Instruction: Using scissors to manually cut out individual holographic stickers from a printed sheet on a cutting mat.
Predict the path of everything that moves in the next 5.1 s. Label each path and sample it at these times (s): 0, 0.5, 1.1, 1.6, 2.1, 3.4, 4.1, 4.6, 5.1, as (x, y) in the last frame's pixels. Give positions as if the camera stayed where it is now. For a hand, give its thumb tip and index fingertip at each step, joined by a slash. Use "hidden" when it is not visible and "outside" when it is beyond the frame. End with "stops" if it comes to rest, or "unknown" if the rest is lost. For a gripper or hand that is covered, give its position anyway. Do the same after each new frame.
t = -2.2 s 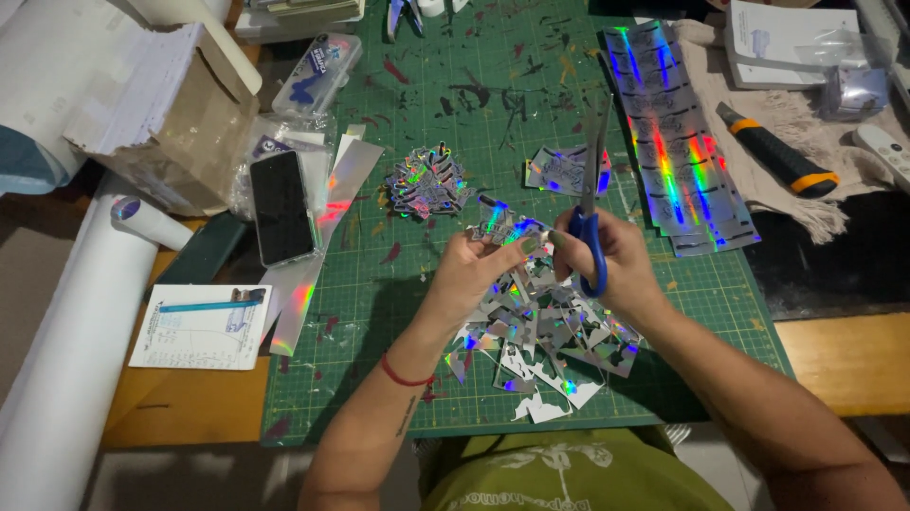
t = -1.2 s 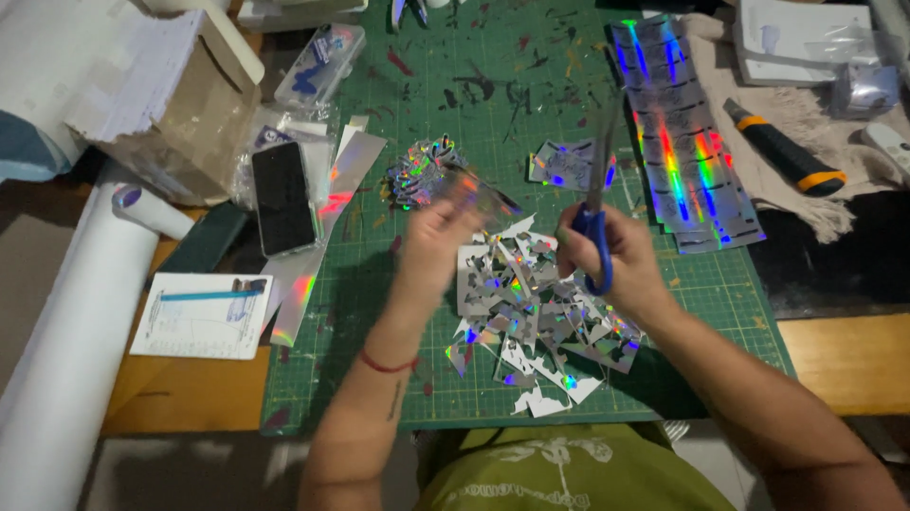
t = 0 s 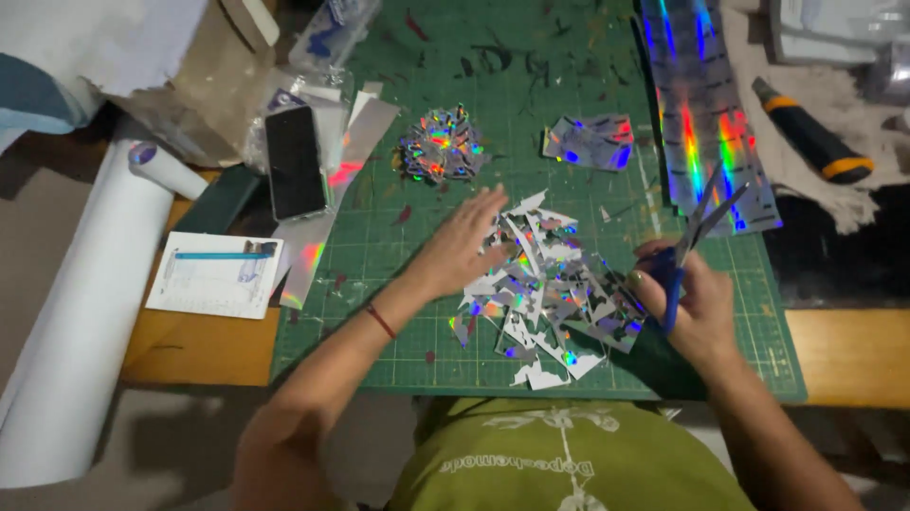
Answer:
blue-handled scissors: (680, 255) (672, 254) (677, 278) (677, 276) (671, 255) (563, 227) (551, 232) stops
rectangular holographic sticker piece: (589, 145) (589, 145) (607, 144) (607, 142) (578, 123) (490, 140) (499, 132) (503, 141) (497, 142)
left hand: (514, 257)/(507, 202) (571, 172)/(561, 133) (592, 162)/(591, 137) (591, 146)/(589, 129) (551, 149)/(560, 113) (494, 166)/(491, 187) (510, 176)/(506, 195) (518, 177)/(518, 195) (518, 172)/(520, 197)
right hand: (633, 280)/(643, 253) (626, 284)/(635, 255) (608, 302)/(678, 203) (605, 308)/(694, 200) (609, 302)/(639, 220) (531, 274)/(539, 246) (535, 282)/(544, 266) stops

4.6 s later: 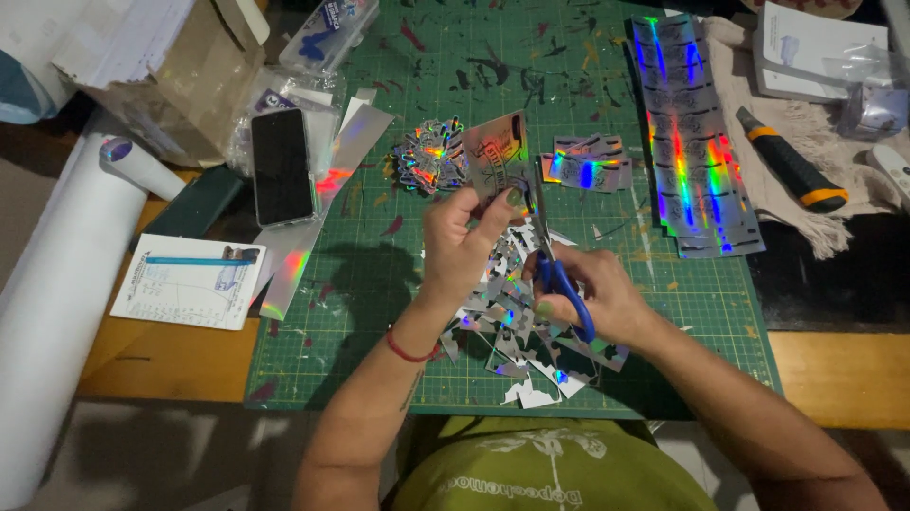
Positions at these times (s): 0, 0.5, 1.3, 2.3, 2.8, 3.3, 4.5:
rectangular holographic sticker piece: (499, 162) (494, 163) (498, 165) (515, 175) (518, 179) (523, 186) (511, 209)
left hand: (514, 198)/(513, 215) (513, 193)/(515, 217) (516, 199)/(514, 215) (519, 214)/(518, 232) (530, 214)/(527, 228) (535, 218)/(528, 232) (514, 216)/(497, 254)
right hand: (532, 306)/(531, 284) (529, 305)/(536, 286) (528, 306)/(535, 289) (532, 301)/(537, 284) (533, 300)/(537, 283) (530, 300)/(537, 285) (518, 319)/(532, 297)

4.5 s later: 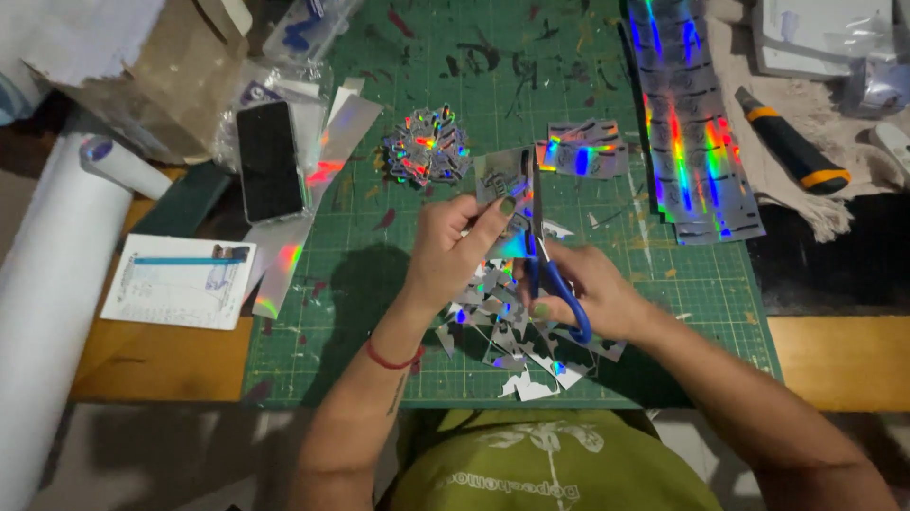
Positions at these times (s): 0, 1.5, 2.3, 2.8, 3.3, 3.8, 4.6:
rectangular holographic sticker piece: (503, 199) (487, 208) (497, 211) (503, 218) (493, 207) (494, 194) (509, 216)
left hand: (507, 206)/(490, 245) (491, 213)/(468, 254) (501, 219)/(489, 258) (505, 222)/(497, 258) (501, 219)/(487, 255) (502, 215)/(497, 244) (499, 234)/(470, 259)
right hand: (513, 312)/(527, 289) (527, 319)/(529, 303) (535, 312)/(522, 298) (521, 309)/(517, 304) (525, 310)/(534, 295) (519, 303)/(526, 288) (520, 323)/(521, 299)

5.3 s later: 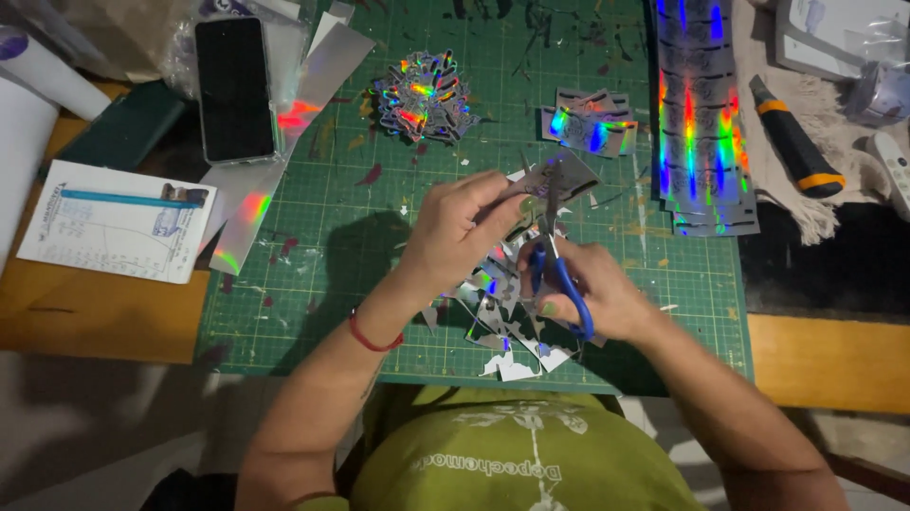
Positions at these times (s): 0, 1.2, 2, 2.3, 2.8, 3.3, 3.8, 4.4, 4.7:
blue-handled scissors: (549, 240) (553, 241) (548, 242) (548, 247) (545, 249) (545, 248) (573, 235) stops
rectangular holographic sticker piece: (545, 189) (564, 181) (559, 189) (557, 202) (554, 203) (554, 203) (571, 178) stops
left hand: (525, 197)/(497, 225) (528, 195)/(522, 224) (522, 197)/(496, 233) (526, 186)/(498, 230) (519, 191)/(488, 223) (523, 190)/(489, 225) (541, 218)/(527, 251) stops
right hand: (533, 313)/(522, 277) (533, 310)/(524, 279) (536, 309)/(528, 283) (536, 310)/(532, 286) (535, 311)/(532, 296) (533, 309)/(534, 295) (569, 305)/(538, 287) (580, 310)/(540, 288) (572, 303)/(536, 276)

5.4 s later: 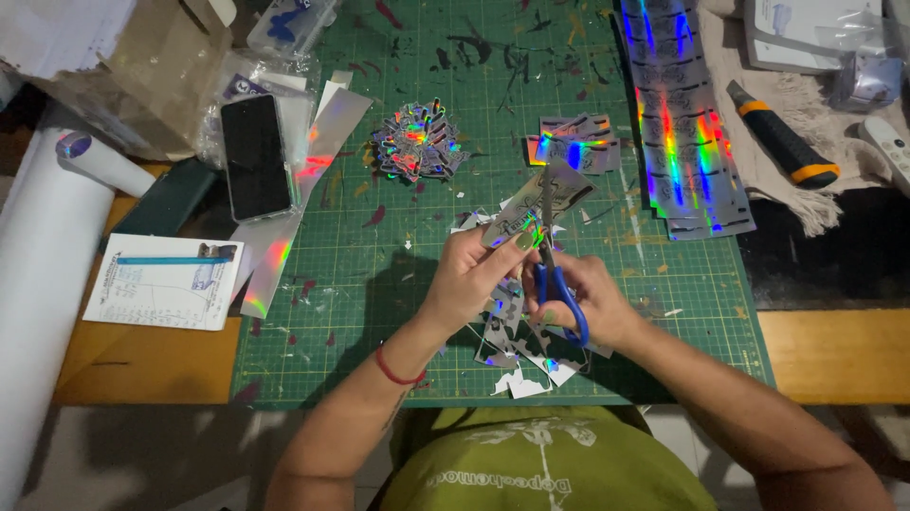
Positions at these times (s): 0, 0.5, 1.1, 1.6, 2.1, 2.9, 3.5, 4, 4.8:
rectangular holographic sticker piece: (536, 207) (512, 225) (534, 232) (533, 230) (527, 242) (531, 241) (532, 237) (552, 230) (549, 229)
left hand: (536, 240)/(518, 281) (498, 218)/(494, 240) (516, 260)/(502, 288) (519, 249)/(514, 269) (517, 234)/(491, 264) (526, 235)/(506, 270) (521, 242)/(511, 267) (522, 239)/(522, 253) (519, 238)/(509, 260)
right hand: (527, 318)/(525, 295) (543, 318)/(546, 302) (559, 309)/(536, 297) (555, 306)/(532, 301) (549, 312)/(534, 307) (537, 320)/(528, 315) (536, 312)/(538, 307) (554, 300)/(544, 297) (563, 303)/(547, 306)

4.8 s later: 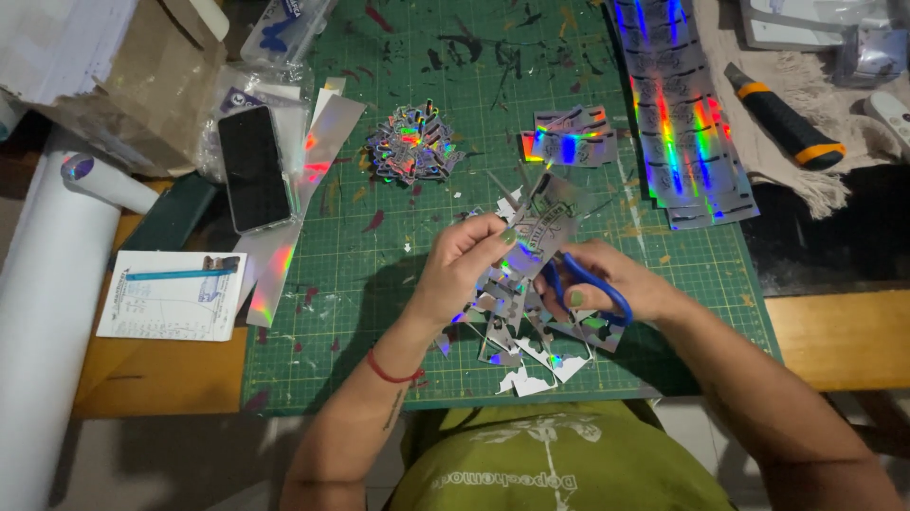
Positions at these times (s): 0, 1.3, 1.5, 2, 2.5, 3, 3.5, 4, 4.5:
rectangular holographic sticker piece: (540, 226) (535, 230) (535, 229) (536, 228) (526, 236) (524, 239) (518, 230) stops
left hand: (511, 236)/(502, 259) (507, 235)/(497, 268) (507, 234)/(499, 266) (506, 227)/(505, 245) (494, 217)/(498, 227) (489, 216)/(489, 223) (489, 216)/(486, 249) (492, 214)/(488, 253) (513, 239)/(502, 213)
right hand: (556, 300)/(543, 303) (528, 307)/(527, 296) (526, 305)/(529, 295) (528, 304)/(531, 294) (530, 308)/(537, 305) (531, 311)/(549, 316) (530, 302)/(530, 292) (522, 303)/(530, 296) (524, 307)/(539, 308)

